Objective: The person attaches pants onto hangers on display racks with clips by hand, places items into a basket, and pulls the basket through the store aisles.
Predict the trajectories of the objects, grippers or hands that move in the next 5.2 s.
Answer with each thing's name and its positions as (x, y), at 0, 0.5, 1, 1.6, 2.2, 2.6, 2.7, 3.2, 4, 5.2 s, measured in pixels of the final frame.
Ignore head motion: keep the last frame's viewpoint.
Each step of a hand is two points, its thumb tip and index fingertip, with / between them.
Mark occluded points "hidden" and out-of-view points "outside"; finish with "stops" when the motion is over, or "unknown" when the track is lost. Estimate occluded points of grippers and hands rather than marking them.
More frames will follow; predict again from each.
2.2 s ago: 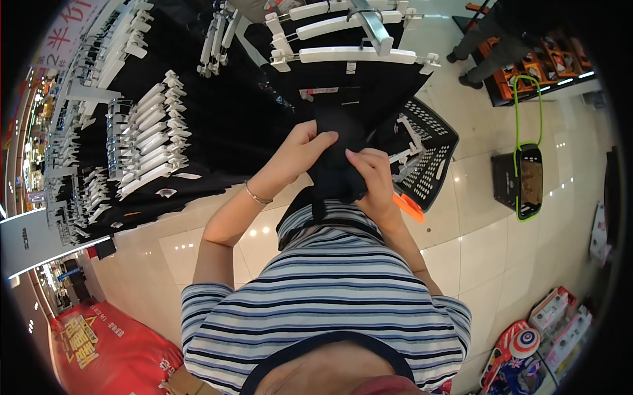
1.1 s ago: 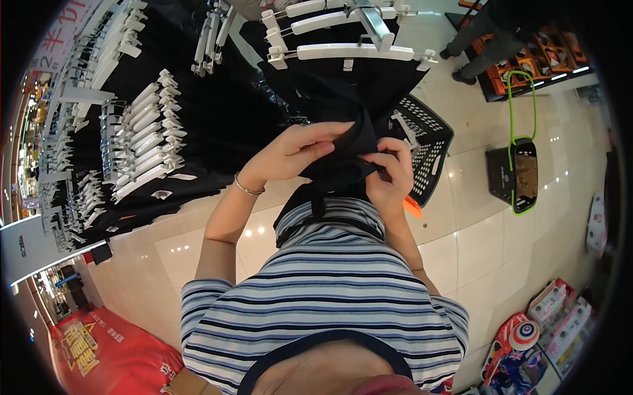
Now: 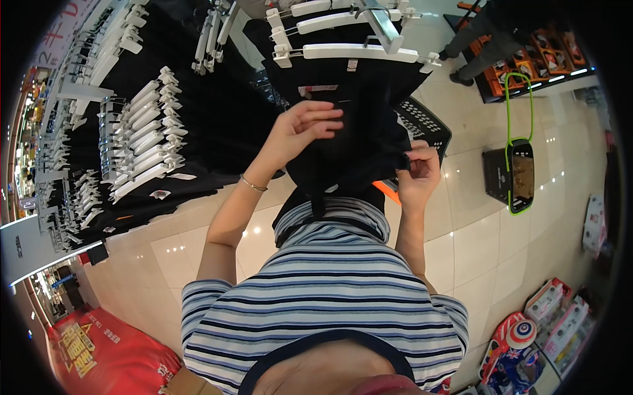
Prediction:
black pants: (356, 148) (365, 158) (372, 142) (344, 123) (332, 104) (317, 124) (317, 124) (331, 147) (324, 158) (350, 154)
left hand: (325, 124)/(331, 106) (314, 138)/(303, 134) (266, 113)/(271, 108) (216, 86)/(223, 88) (189, 44)/(200, 54) (220, 60)/(232, 75) (222, 63)/(232, 77) (225, 89)/(230, 104) (318, 104)/(319, 132) (335, 137)/(334, 126)
right hand: (393, 159)/(409, 155) (401, 170)/(418, 169) (461, 164)/(475, 160) (461, 128)/(472, 126) (462, 95)/(469, 87) (402, 133)/(409, 115) (402, 135)/(409, 120) (460, 134)/(465, 127) (326, 162)/(336, 149) (368, 191)/(383, 168)

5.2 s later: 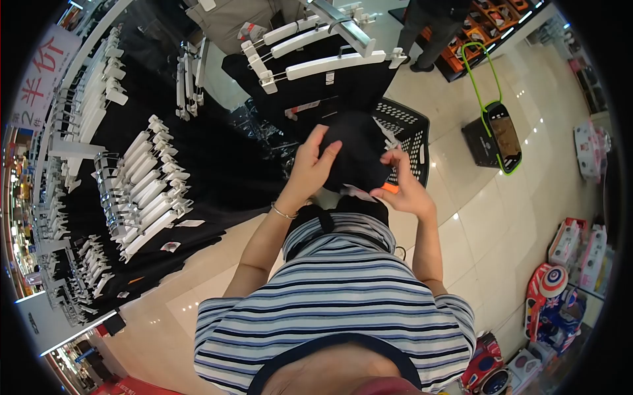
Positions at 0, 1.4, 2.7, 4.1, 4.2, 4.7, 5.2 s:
black pants: (354, 153) (354, 147) (353, 158) (328, 113) (331, 114) (321, 131) (285, 148)
left hand: (339, 140)/(334, 132) (327, 126)/(327, 120) (337, 147)/(331, 135) (217, 81)/(223, 75) (220, 80)/(226, 77) (240, 120)/(233, 111) (249, 145)/(242, 133)
right hand: (378, 184)/(386, 159) (385, 152)/(391, 144) (370, 156)/(372, 145) (428, 107)/(420, 101) (433, 108)/(422, 102) (418, 121)/(408, 113) (360, 9)/outside

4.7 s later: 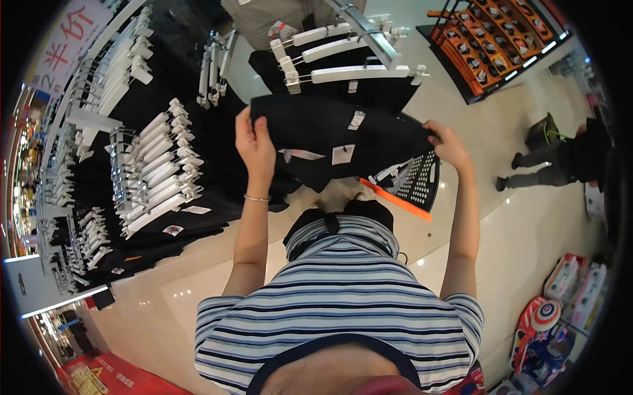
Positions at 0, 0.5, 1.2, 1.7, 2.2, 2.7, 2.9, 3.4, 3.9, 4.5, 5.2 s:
black pants: (338, 136) (302, 148) (326, 169) (358, 170) (319, 163) (311, 158) (307, 161) (318, 170) (315, 164) (317, 161) (315, 155)
white clip hanger: (339, 45) (339, 45) (477, 47) (392, 100) (358, 81) (357, 88) (355, 89) (354, 93) (355, 93) (352, 97) (356, 91)
left hand: (262, 115)/(256, 105) (268, 140)/(262, 128) (310, 153)/(312, 138) (324, 158)/(322, 144) (289, 158)/(283, 148) (290, 147)/(282, 138) (290, 148)/(281, 138) (303, 154)/(297, 141) (292, 148)/(284, 139) (288, 147)/(282, 140) (283, 137)/(278, 131)
right hand: (433, 139)/(424, 130) (390, 23)/(380, 8) (485, 23)/(489, 19) (410, 58)/(407, 64) (387, 76)/(392, 67) (303, 105)/(300, 88) (301, 103)/(299, 84) (300, 112)/(296, 96) (297, 110)/(292, 100) (295, 104)/(292, 99) (296, 101)/(292, 97)

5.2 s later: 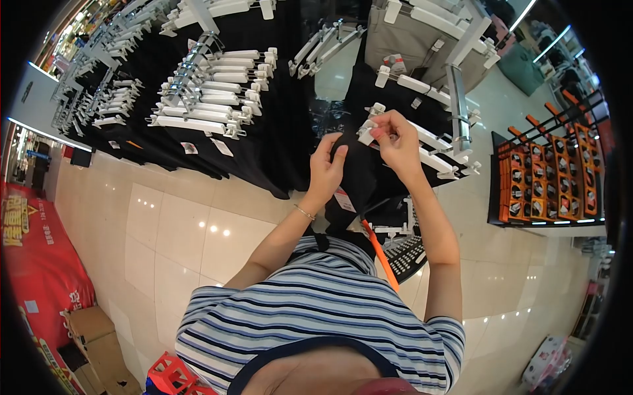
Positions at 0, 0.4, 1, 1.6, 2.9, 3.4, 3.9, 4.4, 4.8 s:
black pants: (358, 178) (352, 174) (346, 177) (354, 174) (352, 187) (403, 205) (415, 218) (423, 231) (431, 240)
white clip hanger: (423, 155) (423, 152) (420, 150) (423, 152) (461, 191) stops
left hand: (345, 147)/(344, 139) (343, 145)/(339, 136) (345, 144)/(339, 135) (350, 140)/(347, 130) (339, 142)/(336, 132) (358, 132)/(354, 125) (377, 142)/(371, 133) (439, 241)/(434, 237) (452, 230)/(457, 226)
right hand: (375, 128)/(375, 123) (374, 119)/(375, 114) (376, 114)/(375, 110) (375, 124)/(376, 117) (385, 205)/(376, 202) (430, 245)/(434, 236) (429, 262)/(431, 256) (420, 256)/(436, 249) (414, 261)/(427, 254)

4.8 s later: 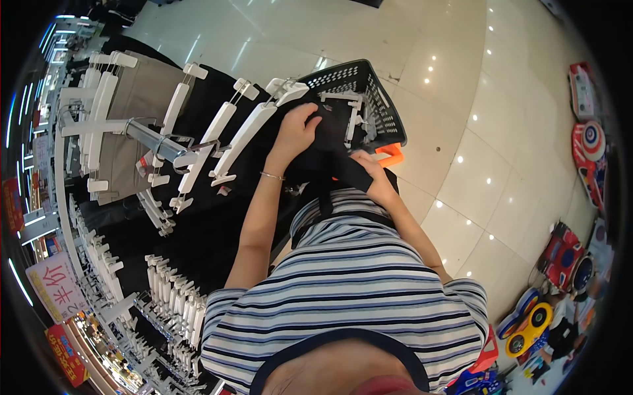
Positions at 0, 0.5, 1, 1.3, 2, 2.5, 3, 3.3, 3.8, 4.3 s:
black pants: (324, 153) (326, 162) (320, 159) (323, 154) (323, 165) (318, 163) (320, 159) (325, 159) (311, 139) (295, 157)
white clip hanger: (249, 128) (249, 128) (249, 128) (249, 128) (249, 128) (249, 128) (249, 128) (249, 128) (238, 134) (226, 154)
left hand: (320, 119)/(317, 111) (343, 130)/(342, 122) (326, 113)/(328, 107) (334, 115)/(337, 108) (338, 149)/(335, 140) (335, 145)/(331, 139) (322, 130)/(331, 126) (327, 133)/(337, 128) (286, 97)/(271, 83) (276, 109)/(261, 95)
right hand: (348, 179)/(344, 160) (359, 172)/(356, 153) (364, 174)/(361, 171) (377, 151)/(369, 152) (381, 126)/(391, 125) (345, 149)/(353, 145) (350, 153)/(353, 147) (354, 132)/(357, 128) (353, 98)/(352, 84) (323, 124)/(317, 118)

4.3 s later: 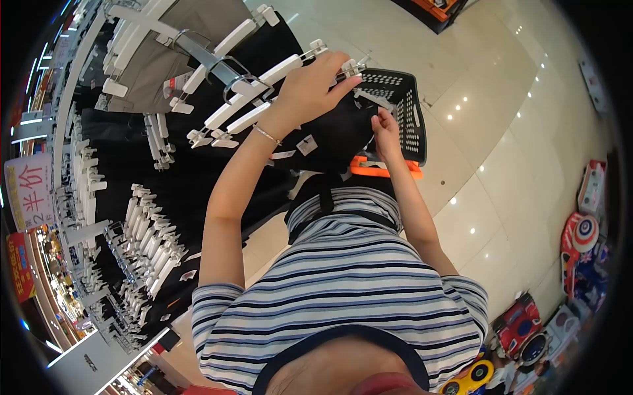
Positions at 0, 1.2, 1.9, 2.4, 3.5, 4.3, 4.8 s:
black pants: (331, 136) (327, 115) (319, 128) (325, 132) (343, 135) (302, 128) (285, 136)
left hand: (357, 81)/(344, 63) (346, 67)/(337, 53) (350, 80)/(346, 67) (358, 85)/(350, 70) (363, 98)/(366, 84) (222, 139)/(213, 136) (228, 148)/(215, 145)
right hand: (371, 117)/(367, 109) (369, 80)/(363, 72) (374, 99)/(369, 92) (367, 115)/(371, 104) (379, 109)/(381, 102) (366, 79)/(367, 71) (354, 68)/(354, 59)

